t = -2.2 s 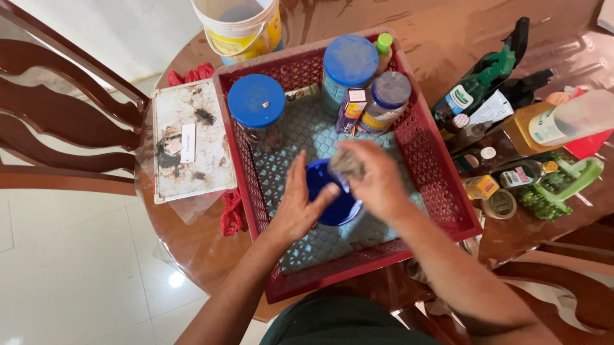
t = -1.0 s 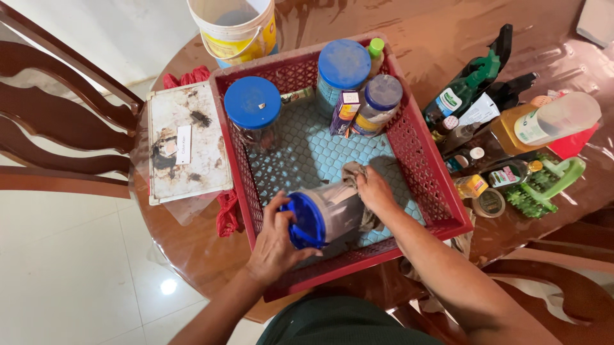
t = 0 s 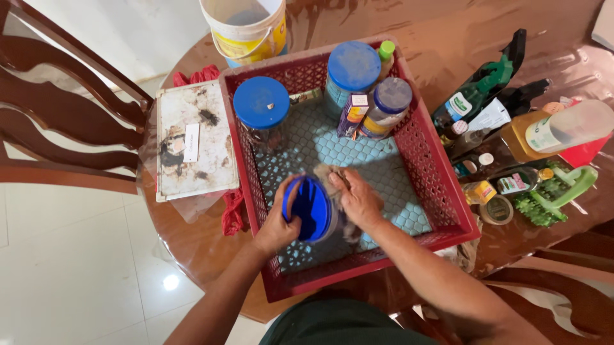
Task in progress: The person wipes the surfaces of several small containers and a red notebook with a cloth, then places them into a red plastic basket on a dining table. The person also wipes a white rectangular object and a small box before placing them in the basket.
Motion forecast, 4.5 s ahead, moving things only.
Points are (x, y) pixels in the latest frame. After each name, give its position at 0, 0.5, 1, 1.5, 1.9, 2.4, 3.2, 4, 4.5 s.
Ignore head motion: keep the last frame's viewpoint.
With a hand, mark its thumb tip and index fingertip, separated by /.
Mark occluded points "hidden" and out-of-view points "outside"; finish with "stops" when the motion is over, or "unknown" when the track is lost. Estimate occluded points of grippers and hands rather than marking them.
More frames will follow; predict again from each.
clear canister with dark blue lid and handle: (315, 208) (334, 197) (326, 166) (324, 165) (303, 155) (341, 176) (334, 187) (355, 170) outside
brown-grey wiping cloth: (334, 190) (369, 195) (372, 177) (354, 224) (374, 197) (361, 163) (338, 148) (401, 190) (401, 190)
left hand: (293, 219)/(302, 177) (341, 234)/(291, 171) (293, 174)/(271, 156) (300, 173)/(271, 137) (300, 179)/(253, 130) (341, 214)/(313, 150) (323, 189)/(317, 161) (327, 162)/(327, 140) (365, 103)/(357, 79)
right hand: (337, 179)/(335, 174) (364, 169)/(357, 174) (379, 149)/(358, 150) (347, 164)/(328, 173) (375, 167)/(364, 177) (366, 149)/(358, 140) (331, 169)/(325, 148) (381, 157)/(379, 148) (511, 9)/(509, 15)

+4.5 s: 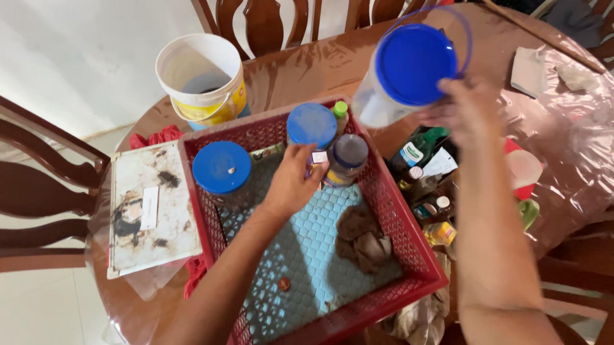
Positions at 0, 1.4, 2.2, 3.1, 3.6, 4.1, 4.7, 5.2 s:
clear canister with dark blue lid and handle: (405, 75) (396, 110) stops
brown-grey wiping cloth: (363, 240) (359, 242) (305, 227) (327, 253) (312, 252) (305, 221) (330, 257) (334, 272)
purple and orange box: (318, 166) (303, 207) (316, 280) (300, 245) (302, 248) (301, 240) (297, 204) (408, 194)
left hand: (325, 165)/(315, 142) (284, 185)/(281, 188) (305, 240)/(321, 252) (288, 215)/(300, 218) (299, 221)/(304, 221) (281, 208)/(297, 205) (282, 189)/(282, 168) (358, 211)/(337, 175)
right hand: (442, 83)/(442, 86) (359, 240)/(353, 221) (304, 224)/(306, 210) (329, 231)/(323, 225) (316, 232)/(315, 210) (305, 233)/(305, 211) (325, 253)/(322, 243) (414, 230)/(421, 197)

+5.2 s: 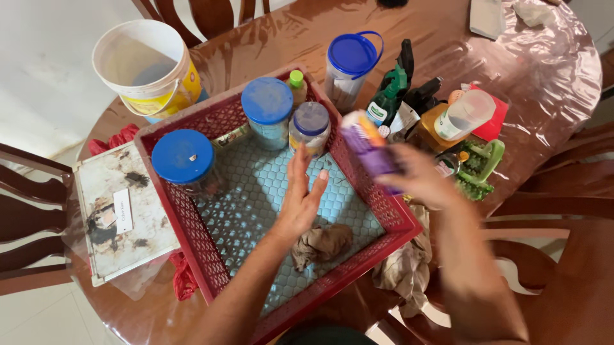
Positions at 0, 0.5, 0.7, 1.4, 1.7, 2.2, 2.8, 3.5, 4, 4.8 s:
brown-grey wiping cloth: (321, 245) (321, 245) (321, 245) (321, 245) (321, 245) (310, 243) (301, 230) stops
purple and orange box: (372, 153) (469, 209) (451, 204) (436, 213) stops
small round reddish-brown object: (274, 262) (274, 262) (274, 262) (267, 246) (264, 238) (258, 225) (277, 227) (279, 224) (281, 222) hidden
left hand: (324, 176)/(300, 146) (294, 207)/(282, 195) (300, 215)/(287, 202) (281, 263)/(277, 253) (280, 254)/(278, 248) (273, 223)/(271, 219) (290, 227)/(275, 207) (285, 217)/(288, 212) (297, 224)/(294, 218) (337, 204)/(329, 175)
right hand: (382, 185)/(387, 154) (467, 214)/(476, 213) (444, 204)/(458, 212) (311, 209)/(307, 197) (309, 191)/(299, 185) (321, 243)/(305, 231) (289, 222)/(286, 215) (295, 225)/(288, 206) (295, 213)/(296, 208) (393, 148)/(390, 142)

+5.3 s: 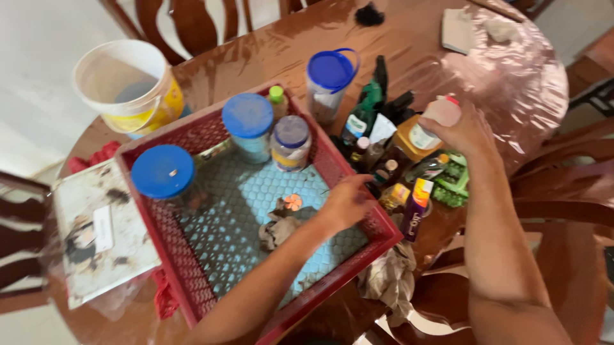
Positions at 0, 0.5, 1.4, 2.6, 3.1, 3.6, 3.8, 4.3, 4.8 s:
brown-grey wiping cloth: (280, 230) (280, 230) (280, 230) (280, 230) (280, 230) (280, 230) (280, 230) (284, 236) (287, 256)
translucent flip-top container with green and white label: (435, 123) (371, 173) (346, 207) (342, 205) (333, 191) (352, 177) (393, 145) (430, 130) (432, 137)
left hand: (372, 204)/(371, 176) (373, 204)/(352, 152) (350, 219)/(353, 196) (348, 221)/(341, 183) (336, 193)/(335, 167) (352, 201)/(323, 142) (337, 197)/(312, 152) (306, 242)/(299, 228) (288, 233)/(282, 227)
right hand: (423, 125)/(455, 110) (364, 189)/(370, 147) (354, 199)/(343, 176) (373, 159)/(362, 162) (327, 229)/(328, 166) (358, 189)/(353, 149) (391, 152)/(405, 122) (417, 135)/(457, 104) (313, 189)/(315, 172)

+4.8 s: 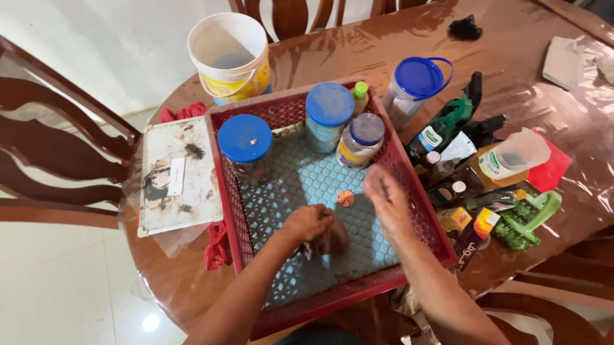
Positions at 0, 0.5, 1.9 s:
brown-grey wiping cloth: (328, 240) (314, 239) (314, 239)
left hand: (332, 220)/(326, 213) (293, 192)/(291, 181) (231, 191)/(255, 188)
right hand: (369, 182)/(373, 167) (345, 189)/(333, 176) (315, 201)/(313, 180)

